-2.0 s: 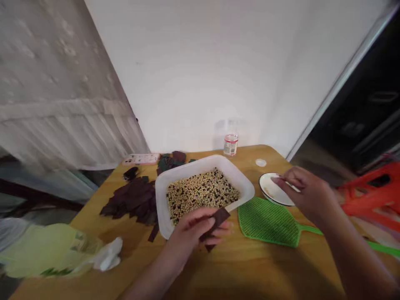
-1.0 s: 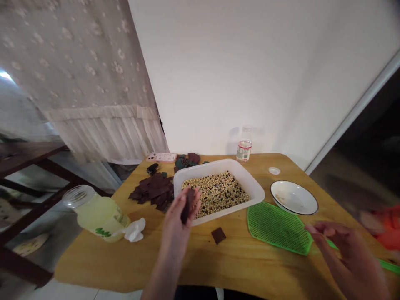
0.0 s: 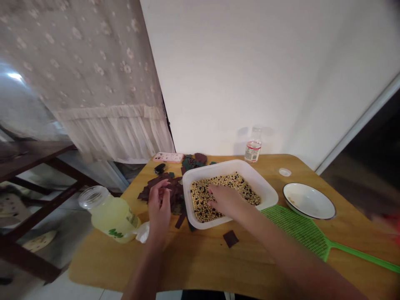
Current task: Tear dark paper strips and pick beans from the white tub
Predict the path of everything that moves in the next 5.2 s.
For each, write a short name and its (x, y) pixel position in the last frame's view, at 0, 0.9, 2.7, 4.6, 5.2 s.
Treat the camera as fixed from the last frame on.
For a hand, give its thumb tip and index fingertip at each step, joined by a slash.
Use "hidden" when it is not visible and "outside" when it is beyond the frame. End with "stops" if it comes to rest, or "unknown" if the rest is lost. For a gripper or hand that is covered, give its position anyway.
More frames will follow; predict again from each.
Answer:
dark brown paper strip: hidden hidden hidden (205, 156) (206, 148)
left hand: (167, 188)/(167, 182) (176, 184)/(175, 176) unknown
right hand: (208, 203)/(208, 195) (239, 193)/(234, 187) (251, 193)/(246, 187) stops

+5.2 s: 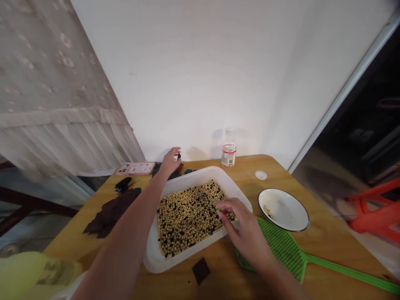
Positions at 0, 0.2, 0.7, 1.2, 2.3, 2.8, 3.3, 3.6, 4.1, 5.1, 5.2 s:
dark brown paper strip: (179, 157) (180, 147) (198, 204) (199, 228) (209, 282) (205, 274) (204, 275) stops
left hand: (183, 153)/(181, 148) (181, 141)/(179, 137) (195, 195)/(192, 187) (194, 208)/(205, 217) (203, 267)/(222, 272) (197, 260)/(214, 268) (197, 255)/(213, 267) (197, 254)/(213, 266) (197, 255)/(213, 267) (198, 261)/(213, 271) (198, 261)/(213, 271)
right hand: (223, 213)/(217, 209) (223, 212)/(219, 208) (213, 231)/(200, 216) (218, 241)/(209, 226) (224, 241)/(224, 236) (210, 261)/(205, 255) (208, 261)/(202, 255) (208, 262)/(202, 254) (208, 262)/(203, 255) (211, 256)/(207, 235) (212, 255)/(208, 230)

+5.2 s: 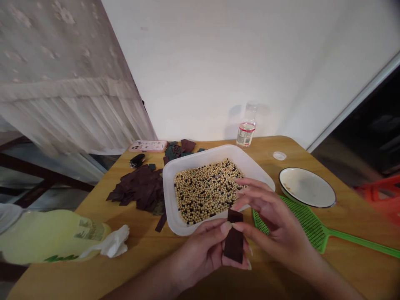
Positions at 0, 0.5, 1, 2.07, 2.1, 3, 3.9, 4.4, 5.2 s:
dark brown paper strip: (234, 238) (232, 236) (231, 223) (229, 216) (229, 216) (228, 216) (230, 219) (230, 220) (232, 224)
left hand: (226, 224)/(241, 234) (224, 223)/(240, 233) (226, 222)/(243, 229) (225, 215)/(238, 228) (225, 214)/(238, 226) (227, 215)/(237, 231) (227, 218)/(242, 227) (228, 218)/(241, 229) (231, 221)/(244, 224)
right hand: (239, 220)/(241, 195) (241, 219)/(249, 190) (242, 212)/(242, 195) (244, 213)/(235, 215) (243, 212)/(236, 214) (239, 218)/(248, 239) (240, 215)/(253, 236) (240, 212)/(256, 233) (236, 213)/(253, 232)

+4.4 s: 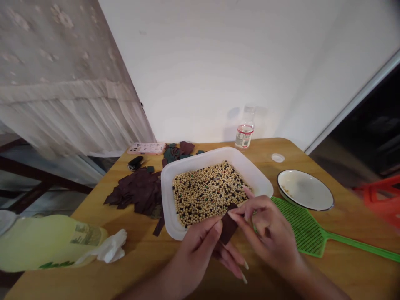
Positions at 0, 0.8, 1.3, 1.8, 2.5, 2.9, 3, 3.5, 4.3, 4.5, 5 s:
left hand: (226, 223)/(239, 234) (229, 225)/(242, 229) (229, 225)/(242, 231) (230, 227)/(241, 231) (228, 224)/(240, 229) (226, 221)/(238, 229) (226, 221)/(238, 227) (224, 224)/(237, 225) (226, 225)/(239, 232) (224, 223)/(236, 237) (225, 221)/(236, 245)
right hand: (238, 216)/(254, 238) (234, 217)/(250, 237) (234, 216)/(249, 238) (235, 216)/(250, 240) (234, 218)/(249, 241) (234, 217)/(253, 241) (234, 215)/(251, 236) (236, 213)/(242, 226) (232, 224)/(243, 244) (233, 223)/(248, 245) (238, 215)/(261, 240)

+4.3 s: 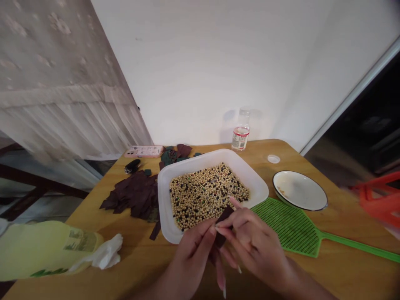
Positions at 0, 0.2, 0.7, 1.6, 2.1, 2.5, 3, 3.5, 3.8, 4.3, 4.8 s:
left hand: (222, 226)/(236, 232) (220, 224)/(232, 237) (221, 222)/(232, 246) (221, 221)/(234, 235) (220, 220)/(229, 237) (220, 221)/(228, 236) (219, 220)/(230, 233) stops
right hand: (228, 225)/(239, 245) (230, 224)/(244, 245) (234, 216)/(256, 240) (231, 222)/(247, 246) (230, 225)/(239, 245) (230, 225)/(235, 240) (234, 225)/(232, 236) (232, 223)/(229, 231) stops

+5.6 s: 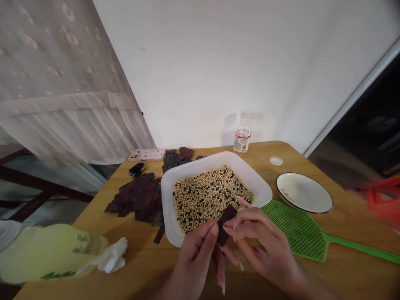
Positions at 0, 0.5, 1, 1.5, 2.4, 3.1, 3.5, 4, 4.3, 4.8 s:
right hand: (237, 230)/(233, 240) (236, 228)/(232, 239) (237, 228)/(232, 239) (236, 229)/(242, 248) (239, 225)/(244, 243) (241, 223)/(244, 241) (241, 221)/(245, 240) (242, 220)/(243, 238) (241, 222)/(243, 240) (239, 222)/(241, 238)

